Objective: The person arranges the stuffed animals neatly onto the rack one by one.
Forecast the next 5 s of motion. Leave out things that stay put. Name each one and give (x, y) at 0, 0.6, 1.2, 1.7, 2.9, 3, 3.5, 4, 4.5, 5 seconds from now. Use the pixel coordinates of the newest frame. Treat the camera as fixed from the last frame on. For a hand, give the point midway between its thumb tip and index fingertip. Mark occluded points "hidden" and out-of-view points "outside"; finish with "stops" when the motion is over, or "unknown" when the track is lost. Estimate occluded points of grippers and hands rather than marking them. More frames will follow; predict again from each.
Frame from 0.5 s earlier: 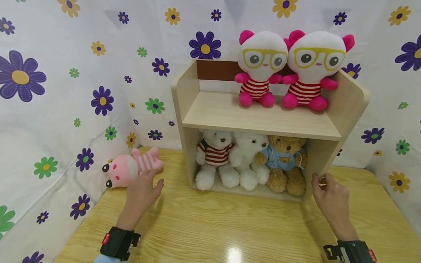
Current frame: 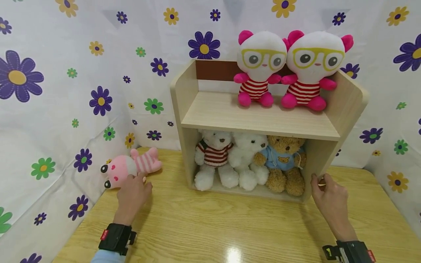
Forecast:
pink plush hippo: (130, 167) (132, 167) (144, 171) (143, 173) (146, 171) (143, 172) (139, 174) (137, 174) (135, 157) (135, 137)
left hand: (145, 177) (145, 181) (140, 182) (133, 181) (143, 171) (144, 174) (142, 178) (139, 180) (133, 165) (136, 149)

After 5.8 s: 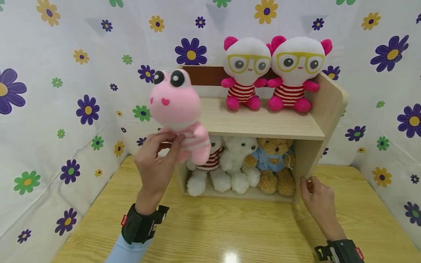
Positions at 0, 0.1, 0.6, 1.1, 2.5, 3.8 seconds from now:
pink plush hippo: (180, 115) (187, 110) (194, 84) (198, 81) (198, 81) hidden
left hand: (174, 136) (178, 132) (187, 109) (190, 102) (197, 105) unknown

